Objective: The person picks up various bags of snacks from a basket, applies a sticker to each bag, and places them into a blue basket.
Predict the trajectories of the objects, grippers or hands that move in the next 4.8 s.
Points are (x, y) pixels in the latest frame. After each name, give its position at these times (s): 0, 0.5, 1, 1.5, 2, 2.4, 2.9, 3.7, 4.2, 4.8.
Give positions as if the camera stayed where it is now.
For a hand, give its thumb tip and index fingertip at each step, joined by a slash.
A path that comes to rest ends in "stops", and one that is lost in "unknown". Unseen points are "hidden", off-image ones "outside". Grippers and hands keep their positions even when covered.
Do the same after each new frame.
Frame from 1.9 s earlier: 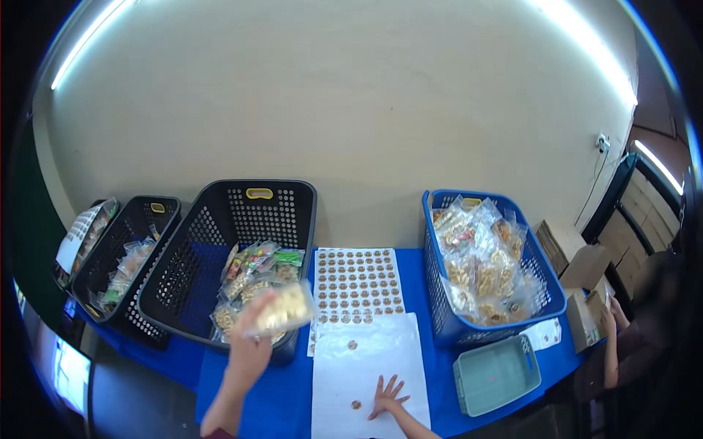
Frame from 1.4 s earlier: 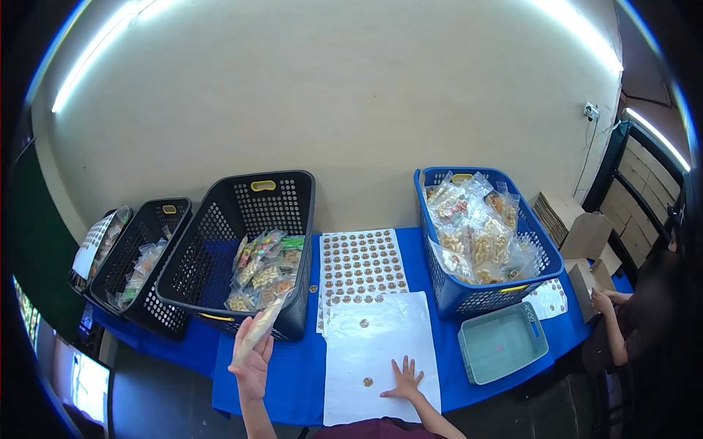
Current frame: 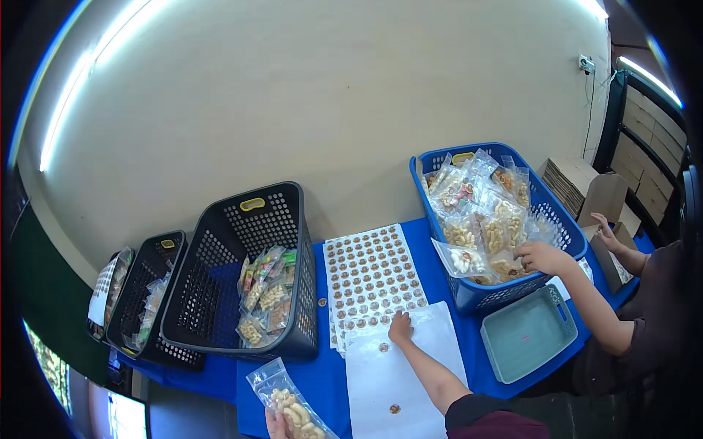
clear zip bag of cashews: (292, 408) (304, 404) (311, 403) (334, 386) (349, 376) (354, 374) (349, 370) (357, 378) (355, 379) (362, 383)
round brown sticker: hidden hidden hidden (390, 366) (349, 378) (355, 375) (353, 371) (361, 380) (357, 379) (364, 385)
left hand: (276, 412)/(274, 398) (290, 410)/(288, 391) (297, 410)/(291, 394) (326, 392)/(322, 374) (336, 375)/(338, 360) (353, 379)/(344, 360) (345, 371)/(337, 358) (348, 381)/(342, 366) (350, 384)/(341, 366) (355, 389)/(348, 369)
right hand: (395, 321)/(399, 313) (396, 335)/(394, 327) (397, 362)/(396, 356) (396, 368)/(395, 364) (359, 379)/(366, 362) (363, 378)/(376, 359) (363, 373)/(369, 363) (371, 379)/(372, 377) (368, 378)/(372, 370) (373, 381)/(376, 377)

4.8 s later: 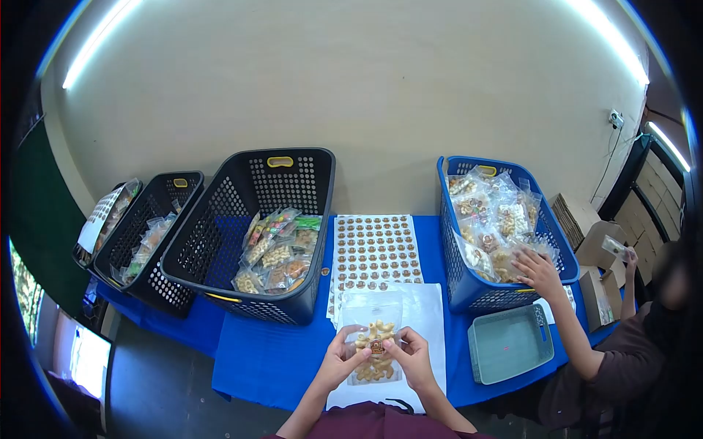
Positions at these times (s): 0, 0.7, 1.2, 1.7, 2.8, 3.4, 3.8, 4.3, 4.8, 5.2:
clear zip bag of cashews: (375, 345) (387, 339) (394, 348) (414, 356) (524, 346) (528, 351) (511, 356) (514, 363) (509, 352) (499, 368)
round brown sticker: (377, 347) (388, 343) (392, 351) (414, 361) (523, 349) (528, 354) (508, 363) hidden hidden hidden
left hand: (368, 350)/(363, 330) (383, 346)/(378, 339) (390, 352)/(387, 349) (413, 362)/(410, 355) (524, 346)/(519, 342) (522, 345)/(521, 344) (503, 343)/(501, 345) (515, 348)/(512, 350) (500, 336)/(497, 341) (497, 349)/(492, 352)
right hand: (387, 344)/(389, 341) (393, 338)/(393, 332) (395, 350)/(393, 342) (420, 365)/(418, 357) (529, 347)/(522, 340) (528, 358)/(524, 348) (535, 351)/(533, 335) (527, 355)/(528, 357) (526, 362)/(527, 360) (519, 377)/(523, 354)

